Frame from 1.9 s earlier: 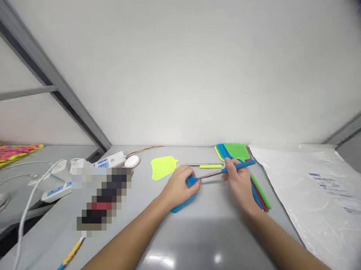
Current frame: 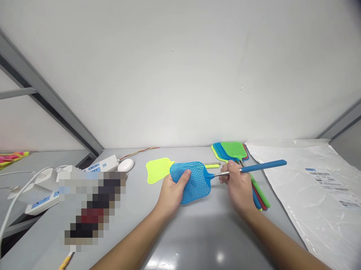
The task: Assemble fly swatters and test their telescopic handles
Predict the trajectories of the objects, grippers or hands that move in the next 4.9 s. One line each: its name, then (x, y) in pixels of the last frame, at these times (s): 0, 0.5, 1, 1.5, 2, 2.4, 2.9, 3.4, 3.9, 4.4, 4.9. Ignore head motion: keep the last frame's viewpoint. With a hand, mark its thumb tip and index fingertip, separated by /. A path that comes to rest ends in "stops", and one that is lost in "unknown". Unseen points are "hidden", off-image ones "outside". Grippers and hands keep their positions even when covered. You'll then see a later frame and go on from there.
blue telescopic fly swatter: (220, 174) (218, 174) (208, 165) (200, 164) (183, 172) (166, 167) (185, 172) (189, 175) (186, 172) (191, 175) (183, 171)
left hand: (190, 171)/(193, 172) (190, 169)/(192, 170) (169, 154)/(170, 155) (173, 165)/(183, 163) (176, 162)/(180, 166) (158, 155)/(166, 159) (182, 164)/(187, 165) (188, 169)/(193, 171) (183, 165)/(186, 166) (191, 170)/(196, 170) (177, 160)/(182, 162)
right hand: (229, 161)/(228, 177) (226, 162)/(225, 177) (233, 155)/(235, 173) (223, 160)/(220, 176) (199, 188)/(205, 197) (190, 204)/(191, 196) (194, 190)/(192, 186) (193, 186)/(193, 190) (194, 184)/(194, 190) (196, 186)/(198, 194) (194, 185)/(203, 196)

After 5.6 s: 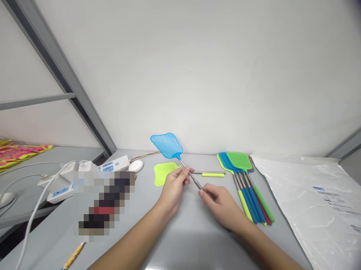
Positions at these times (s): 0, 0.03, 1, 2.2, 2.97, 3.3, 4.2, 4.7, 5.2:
blue telescopic fly swatter: (191, 175) (190, 175) (196, 179) (184, 166) (176, 165) (171, 176) (163, 181) (163, 168) (154, 177)
left hand: (189, 167)/(193, 171) (187, 166)/(192, 170) (199, 176)/(204, 180) (179, 159)/(183, 162) (184, 163)/(188, 166) (202, 177)/(210, 178) (203, 179)/(210, 178) (189, 166)/(197, 170) (205, 180)/(211, 181)
right hand: (201, 192)/(211, 202) (201, 192)/(211, 203) (204, 189)/(202, 198) (215, 186)/(218, 195) (220, 178)/(218, 181) (216, 183)/(215, 186) (217, 183)/(215, 182) (229, 175)/(227, 176) (216, 184)/(216, 186)

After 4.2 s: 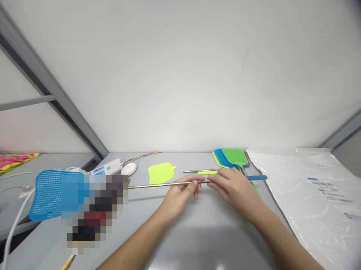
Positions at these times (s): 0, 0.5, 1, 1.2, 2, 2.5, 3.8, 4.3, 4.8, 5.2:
blue telescopic fly swatter: (155, 185) (154, 171) (145, 181) (143, 177) (135, 170) (138, 164) (146, 175) (145, 177) (144, 166) (134, 173)
left hand: (197, 180)/(204, 178) (181, 168)/(190, 170) (198, 181)/(205, 181) (190, 174)/(197, 173) (187, 168)/(194, 169) (177, 162)/(184, 162) (194, 177)/(199, 175) (199, 181)/(206, 181) (197, 179)/(202, 177) (203, 183)/(206, 180)
right hand: (212, 183)/(209, 181) (224, 173)/(222, 175) (211, 184)/(211, 186) (222, 175)/(222, 177) (226, 173)/(230, 178) (244, 164)/(244, 168) (278, 187)/(279, 173) (264, 189)/(258, 183) (255, 194)/(252, 188) (262, 193)/(257, 187)

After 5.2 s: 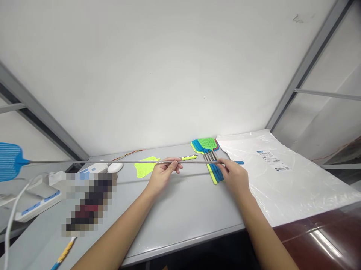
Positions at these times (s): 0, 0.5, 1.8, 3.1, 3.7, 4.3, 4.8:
blue telescopic fly swatter: (121, 162) (127, 192) (140, 162) (134, 154) (137, 168) (148, 157) (154, 161)
left hand: (177, 161)/(181, 161) (196, 176)/(200, 172) (181, 163)/(181, 164) (167, 156)/(170, 157) (185, 167)/(186, 168) (162, 155)/(170, 159) (175, 160)/(178, 165)
right hand: (220, 163)/(218, 160) (204, 172)/(203, 170) (219, 167)/(217, 165) (222, 166)/(220, 163) (215, 169)/(213, 167) (216, 167)/(216, 165) (211, 172)/(210, 169)

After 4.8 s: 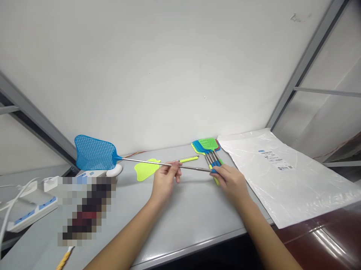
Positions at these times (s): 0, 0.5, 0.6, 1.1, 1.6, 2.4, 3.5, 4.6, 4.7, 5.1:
blue telescopic fly swatter: (155, 164) (155, 166) (155, 166) (148, 179) (154, 181) (157, 182) (157, 182) (162, 176) (160, 175) (166, 170)
left hand: (177, 162)/(180, 167) (183, 165)/(187, 168) (178, 163)/(185, 168) (186, 174)/(182, 185) (192, 178)/(190, 188) (191, 179)/(189, 189) (191, 177)/(189, 188) (187, 174)/(184, 186) (183, 171)/(182, 185) (148, 157)/(161, 172)
right hand: (214, 173)/(213, 171) (213, 174)/(211, 172) (214, 174)/(212, 172) (212, 176)/(210, 174) (210, 178)/(208, 177) (208, 179)/(208, 177) (210, 178)/(209, 177) (212, 177)/(211, 175) (213, 177)/(211, 175) (216, 174)/(215, 172)

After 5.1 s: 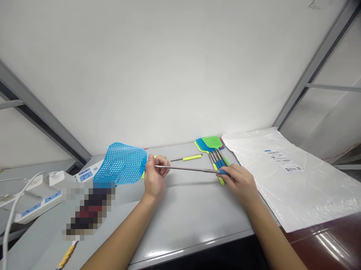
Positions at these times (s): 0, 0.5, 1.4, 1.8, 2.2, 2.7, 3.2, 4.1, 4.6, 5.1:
blue telescopic fly swatter: (169, 167) (174, 164) (186, 173) (184, 171) (187, 170) (192, 167) (192, 169) (200, 163) (221, 152) (220, 153)
left hand: (152, 154)/(164, 170) (146, 154)/(159, 157) (175, 164)/(190, 160) (175, 163)/(191, 162) (180, 161)/(192, 167) (168, 157)/(178, 155) (147, 153)/(164, 147) (156, 153)/(169, 145) (180, 164)/(190, 161) (189, 170)/(195, 169)
right hand: (220, 174)/(220, 171) (221, 172)/(220, 170) (207, 180)/(207, 179) (202, 179)/(203, 179) (207, 180)/(203, 177) (210, 179)/(209, 176) (210, 181)/(207, 179) (216, 178)/(211, 172) (232, 163)/(228, 156) (229, 161)/(226, 155)

